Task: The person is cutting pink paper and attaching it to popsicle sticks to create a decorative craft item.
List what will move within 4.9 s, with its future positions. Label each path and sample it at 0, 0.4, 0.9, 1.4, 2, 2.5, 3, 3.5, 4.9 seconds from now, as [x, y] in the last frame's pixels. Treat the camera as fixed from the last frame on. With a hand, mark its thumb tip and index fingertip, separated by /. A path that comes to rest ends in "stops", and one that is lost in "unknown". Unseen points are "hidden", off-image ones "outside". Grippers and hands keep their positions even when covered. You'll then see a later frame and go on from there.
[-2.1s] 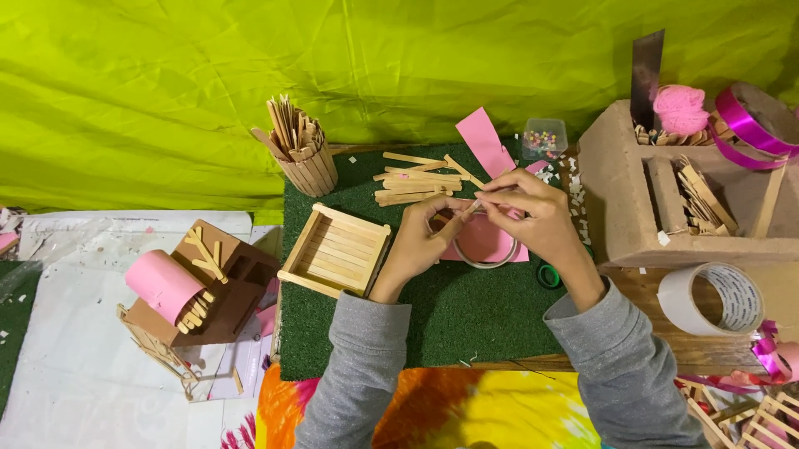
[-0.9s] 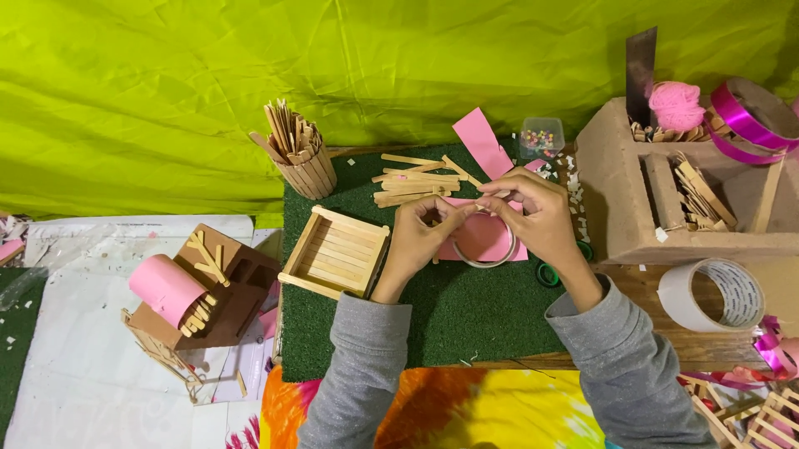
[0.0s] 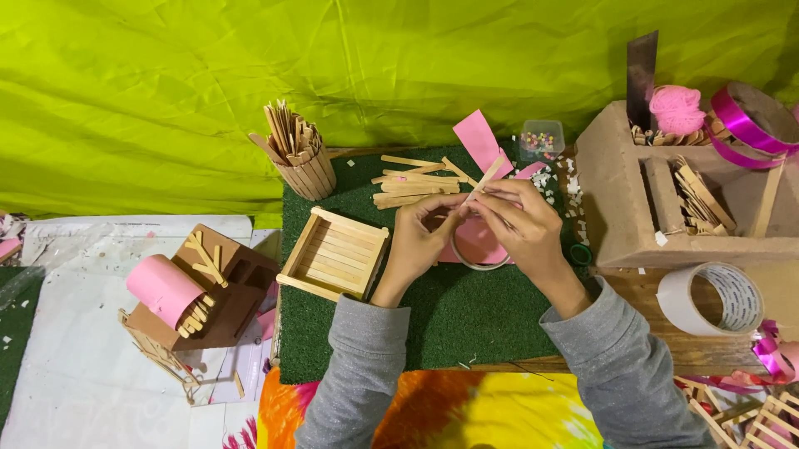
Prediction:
right hand: [475, 196]/[474, 192] [475, 199]/[471, 195] [475, 202]/[472, 199] [474, 205]/[471, 201] [477, 204]/[474, 202] [477, 206]/[475, 203] [477, 205]/[476, 204] stops

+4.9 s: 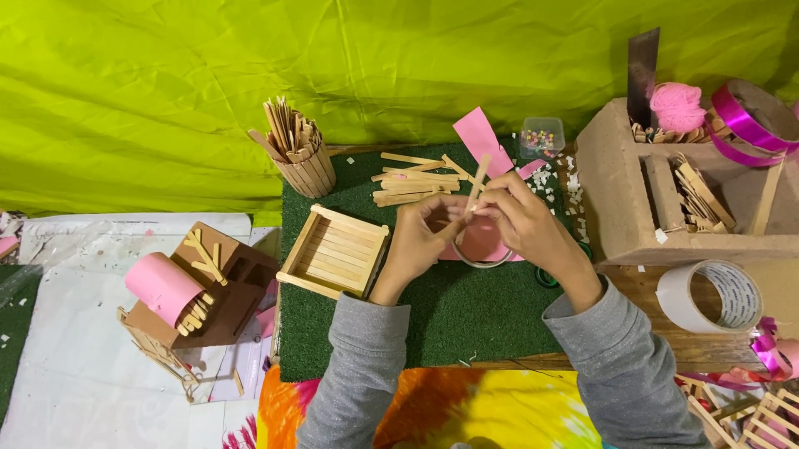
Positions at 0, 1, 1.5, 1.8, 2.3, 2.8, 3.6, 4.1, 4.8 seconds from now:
thin white tape roll: [483, 237] [483, 237] [483, 237] [483, 237] [505, 289] [510, 307] stops
wooden popsicle stick: [476, 187] [483, 201] [474, 207] [452, 167] [461, 188] [475, 189] [490, 217] [506, 237] [512, 244]
pink paper square with stick edge: [481, 233] [481, 233] [481, 233] [481, 233] [481, 233] [481, 233] [468, 242] [454, 253] [457, 257]
left hand: [471, 219]/[469, 203] [464, 210]/[458, 186] [468, 220]/[470, 196] [428, 188]/[430, 179] [441, 202]/[442, 200] [457, 201]/[455, 201] [429, 249]/[425, 227] [420, 269]/[417, 254] [422, 270]/[414, 250]
right hand: [482, 204]/[480, 205] [478, 214]/[479, 190] [487, 217]/[481, 215] [492, 210]/[484, 192] [487, 264]/[477, 264] [499, 188]/[495, 175] [506, 190]/[499, 195] [517, 207]/[507, 213] [518, 214]/[509, 221]

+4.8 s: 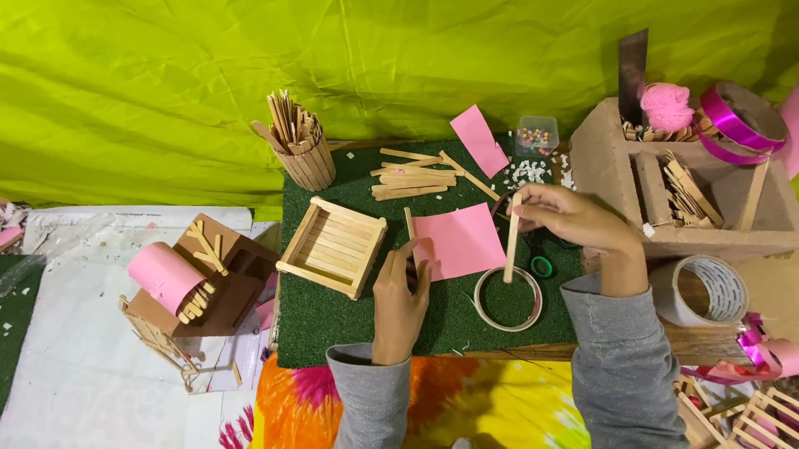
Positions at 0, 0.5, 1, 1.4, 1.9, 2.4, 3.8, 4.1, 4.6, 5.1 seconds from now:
wooden popsicle stick: [512, 238] [432, 235] [417, 241] [406, 241] [400, 237] [392, 238] [395, 238] [395, 238] [391, 241] [380, 245]
left hand: [423, 262]/[416, 242] [439, 269]/[425, 250] [431, 287]/[413, 249] [426, 296]/[395, 249] [428, 292]/[389, 251] [426, 292]/[390, 252] [427, 289]/[403, 247] [426, 288]/[410, 252] [429, 290]/[400, 252] [430, 286]/[406, 245]
right hand: [518, 208]/[508, 216] [433, 203]/[426, 192] [425, 218]/[418, 201] [420, 224]/[416, 209] [420, 224]/[414, 211] [417, 227]/[413, 216] [421, 232]/[430, 233] [420, 238]/[432, 237] [429, 256]/[435, 252] [429, 237]/[426, 233]

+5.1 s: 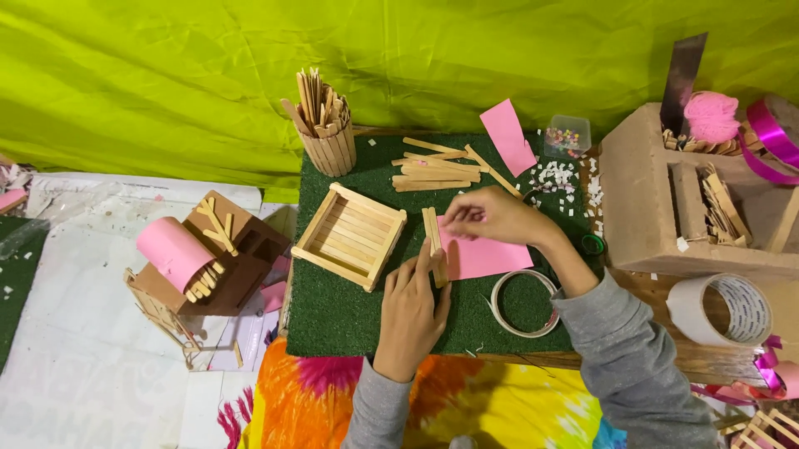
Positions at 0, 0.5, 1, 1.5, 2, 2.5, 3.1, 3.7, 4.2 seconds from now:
thin white tape roll: [526, 303] [526, 303] [526, 303] [526, 303] [526, 303] [545, 316] [518, 286] [497, 269] [492, 267]
wooden popsicle stick: [437, 246] [457, 245] stops
wooden popsicle stick: [493, 172] [488, 161] [491, 169] [498, 193] [488, 260] [480, 278] [475, 288] stops
left hand: [449, 281]/[429, 237] [453, 277]/[438, 243] [452, 264]/[440, 234] [466, 258]/[443, 223] [451, 266]/[452, 258] [456, 276]/[455, 265] [472, 317]/[463, 284] [500, 274]/[502, 233] [494, 270]/[498, 225]
right hand: [451, 230]/[448, 226] [468, 177]/[464, 171] [470, 170]/[468, 169] [486, 188]/[476, 182] [519, 252]/[508, 241] [545, 349]/[542, 336] [525, 323]/[525, 306] [497, 290]/[494, 286] [516, 288]/[505, 268]

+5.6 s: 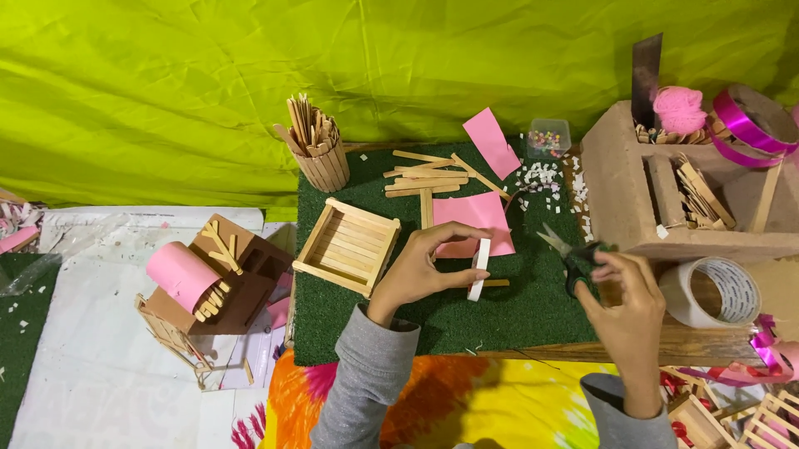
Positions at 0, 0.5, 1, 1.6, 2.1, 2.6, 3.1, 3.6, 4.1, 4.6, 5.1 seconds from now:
thin white tape roll: [479, 269] [479, 270] [475, 274] [474, 274] [475, 277] [476, 279] [477, 276] [481, 263] [531, 250] [564, 263] [564, 263]
green-handled scissors: [573, 258] [539, 281] [525, 269] [522, 267] [527, 268] [526, 268] [550, 241] [534, 251] stops
left hand: [480, 279]/[485, 239] [480, 280]/[487, 240] [482, 283]/[491, 246] [482, 283]/[489, 247] [480, 287]/[491, 248] [482, 289]/[491, 250] [482, 292]/[476, 212] [471, 273]/[464, 199] [477, 253]/[474, 209] [436, 224]/[477, 233] [447, 232]/[484, 232]
right hand: [582, 286]/[597, 253] [552, 321]/[561, 291] [550, 295]/[552, 275] [553, 290]/[550, 274] [561, 289]/[558, 279] [570, 295]/[567, 266] [573, 279]/[601, 229] [529, 277]/[538, 260] [523, 287]/[517, 280] [509, 260]/[509, 249] [498, 246]/[499, 243]

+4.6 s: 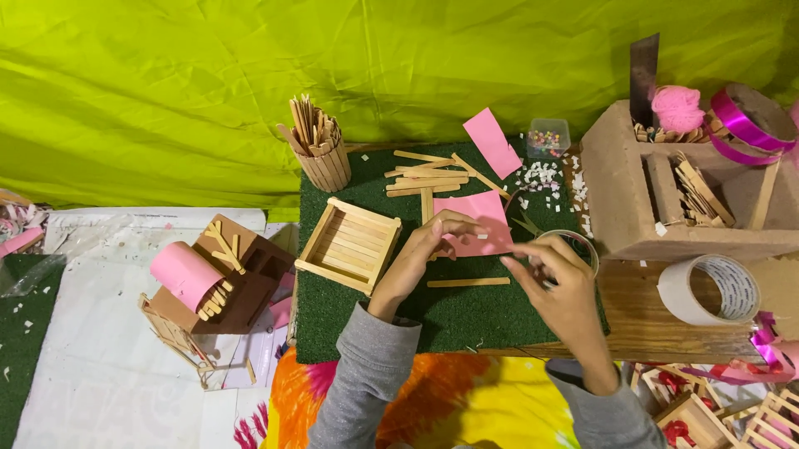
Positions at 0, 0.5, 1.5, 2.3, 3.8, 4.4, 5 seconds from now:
wooden popsicle stick: [468, 282] [468, 282] [480, 236] [460, 209] [461, 211] [463, 200] [463, 210]
left hand: [436, 222]/[477, 231] [447, 231]/[484, 230] [467, 251]/[467, 241] [453, 230]/[452, 223] [451, 227]/[451, 226] [449, 225]/[450, 224] [453, 231]/[452, 234]
right hand: [509, 259]/[509, 248] [498, 245]/[499, 241] [499, 228]/[493, 207] [463, 221]/[466, 216] [460, 224]/[464, 223] [471, 205]/[479, 191] [471, 219]/[468, 195]

